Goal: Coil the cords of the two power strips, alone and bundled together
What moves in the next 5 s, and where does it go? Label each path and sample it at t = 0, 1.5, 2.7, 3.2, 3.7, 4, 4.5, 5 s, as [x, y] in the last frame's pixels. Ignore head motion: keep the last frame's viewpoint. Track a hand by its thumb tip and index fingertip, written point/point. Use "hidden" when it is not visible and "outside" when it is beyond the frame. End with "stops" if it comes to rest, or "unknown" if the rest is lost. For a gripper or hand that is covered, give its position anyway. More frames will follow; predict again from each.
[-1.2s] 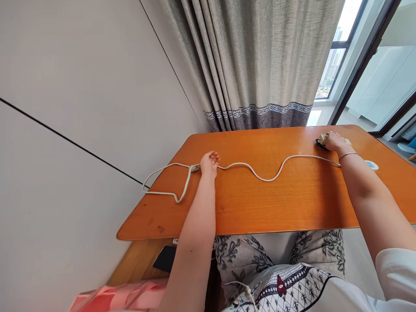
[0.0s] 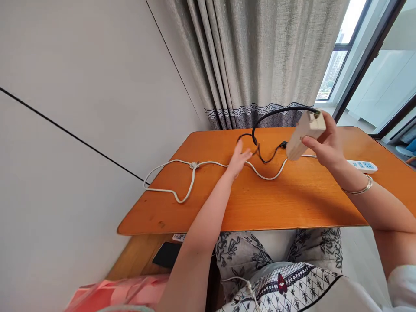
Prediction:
cream-yellow power strip with black cord: [305, 135] [357, 173] [381, 176] [344, 179] [325, 177] [324, 174] [328, 177] [302, 181]
white power strip with blue sockets and white cord: [361, 166] [361, 166] [369, 157] [344, 165] [338, 171] [332, 168] [334, 168] [318, 174]
left hand: [252, 153]/[241, 138] [230, 152]/[234, 152] [236, 153]/[236, 158] [267, 148]/[250, 113] [273, 159]/[268, 159] [269, 153]/[263, 160] [295, 152]/[290, 148] [282, 142]/[274, 149]
right hand: [297, 139]/[304, 110] [355, 177]/[351, 165] [282, 138]/[280, 140] [292, 73]/[295, 80] [323, 14]/[340, 5] outside outside [374, 8]/outside

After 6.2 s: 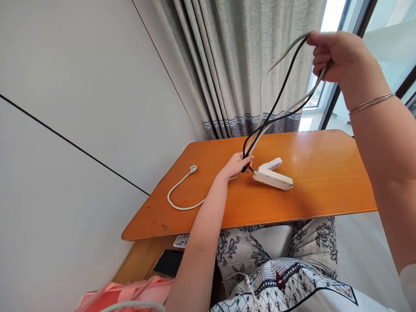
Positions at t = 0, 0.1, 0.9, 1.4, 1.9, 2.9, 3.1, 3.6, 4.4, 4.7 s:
cream-yellow power strip with black cord: [273, 179] [266, 179] [251, 181] [253, 162] [260, 161] [267, 167] [265, 167] [263, 167] [263, 167] [267, 169]
white power strip with blue sockets and white cord: [271, 165] [267, 166] [258, 171] [258, 154] hidden hidden hidden [258, 154] [258, 152] [261, 151]
left hand: [258, 157]/[250, 164] [256, 159]/[246, 164] [224, 128]/[227, 141] [238, 124]/[239, 134] [246, 130]/[258, 150] [266, 152]/[263, 150] [261, 149]/[255, 150] [255, 146]/[249, 148] [246, 146]/[245, 135] [253, 145]/[255, 139]
right hand: [312, 34]/[313, 41] [314, 49]/[316, 53] [302, 125]/[303, 128] [284, 149]/[280, 153] [258, 147]/[255, 151] [264, 123]/[260, 127] [260, 125]/[257, 126] [258, 142]/[253, 133] [258, 141]/[258, 138] [259, 139]/[262, 128]

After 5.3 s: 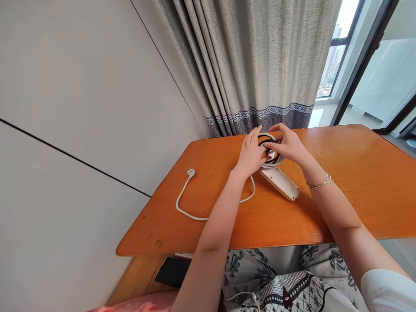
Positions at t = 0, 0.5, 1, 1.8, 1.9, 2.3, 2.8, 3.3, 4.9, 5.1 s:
cream-yellow power strip with black cord: [280, 183] [290, 202] [268, 199] [262, 193] [264, 193] [265, 194] [269, 194] [271, 201] [263, 193] [267, 201]
white power strip with blue sockets and white cord: [271, 156] [272, 164] [274, 175] [276, 172] [277, 171] [279, 173] [281, 173] [282, 174] [275, 164] [275, 164]
left hand: [268, 156]/[268, 151] [267, 145]/[270, 148] [258, 133]/[258, 135] [274, 154]/[268, 131] [274, 153]/[269, 133] [278, 151]/[272, 140] [282, 154]/[279, 137] [285, 153]/[281, 138] [196, 181]/[190, 185] [211, 164]/[201, 171]
right hand: [265, 145]/[269, 133] [268, 135]/[268, 140] [266, 137]/[255, 140] [276, 119]/[273, 136] [276, 119]/[273, 136] [286, 113]/[276, 127] [290, 112]/[278, 119] [309, 113]/[290, 110] [267, 125]/[261, 129] [264, 127]/[256, 133]

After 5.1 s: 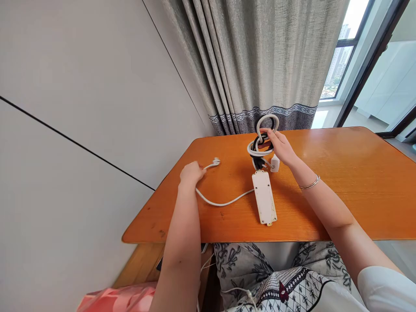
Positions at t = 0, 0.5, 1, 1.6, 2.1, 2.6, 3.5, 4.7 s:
cream-yellow power strip with black cord: [265, 198] [270, 210] [271, 181] [275, 177] [279, 179] [267, 181] [287, 174] [222, 168]
white power strip with blue sockets and white cord: [275, 163] [277, 168] [278, 159] [293, 176] [290, 176] [286, 184] [274, 180] [213, 169]
left hand: [213, 161]/[203, 167] [256, 132]/[250, 127] [271, 181]/[259, 143] [274, 180]/[281, 174] [272, 177]/[285, 173] unknown
right hand: [265, 126]/[257, 132] [259, 135]/[258, 146] [295, 111]/[281, 121] [309, 118]/[297, 125] [308, 121]/[297, 127] [308, 122]/[301, 125] [314, 121]/[305, 124] [248, 159]/[254, 150]

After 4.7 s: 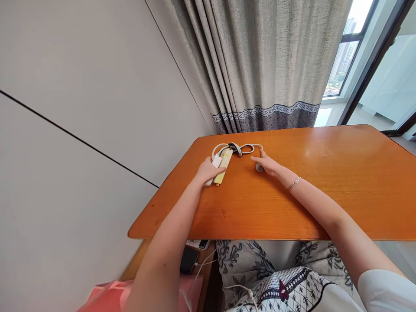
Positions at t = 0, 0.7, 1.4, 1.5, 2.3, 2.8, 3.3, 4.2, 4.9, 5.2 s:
cream-yellow power strip with black cord: [223, 166] [199, 164] [198, 176] stops
white power strip with blue sockets and white cord: [214, 167] [187, 172] [187, 178] stops
left hand: [225, 169]/[214, 159] [202, 173]/[187, 161] [228, 164]/[219, 152] [240, 164]/[234, 153] [266, 174]/[268, 162] [265, 174]/[269, 167] stops
right hand: [249, 158]/[255, 149] [245, 167]/[245, 169] [249, 165]/[248, 167] [252, 163]/[251, 164] [265, 172]/[266, 171] [267, 175]/[267, 176] stops

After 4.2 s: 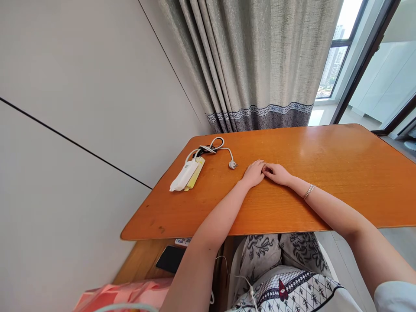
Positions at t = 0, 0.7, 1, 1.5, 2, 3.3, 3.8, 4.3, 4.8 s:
cream-yellow power strip with black cord: [195, 174] [195, 174] [195, 174] [195, 174] [195, 174] [194, 174] [223, 165] [237, 164] [236, 165]
white power strip with blue sockets and white cord: [184, 176] [184, 176] [184, 176] [184, 176] [184, 176] [183, 176] [218, 158] [232, 156] [234, 155]
left hand: [262, 172]/[266, 164] [261, 172]/[267, 165] [262, 172]/[266, 164] [262, 172]/[267, 165] [262, 172]/[267, 165] [219, 148]/[217, 147] [255, 143]/[257, 143] [273, 159]/[275, 151] [272, 154]/[271, 149]
right hand: [264, 173]/[264, 174] [264, 173]/[264, 174] [264, 173]/[264, 174] [264, 173]/[264, 174] [264, 172]/[264, 174] [263, 176]/[261, 177] [266, 162]/[276, 142] [273, 157]/[283, 136] [274, 159]/[275, 143]

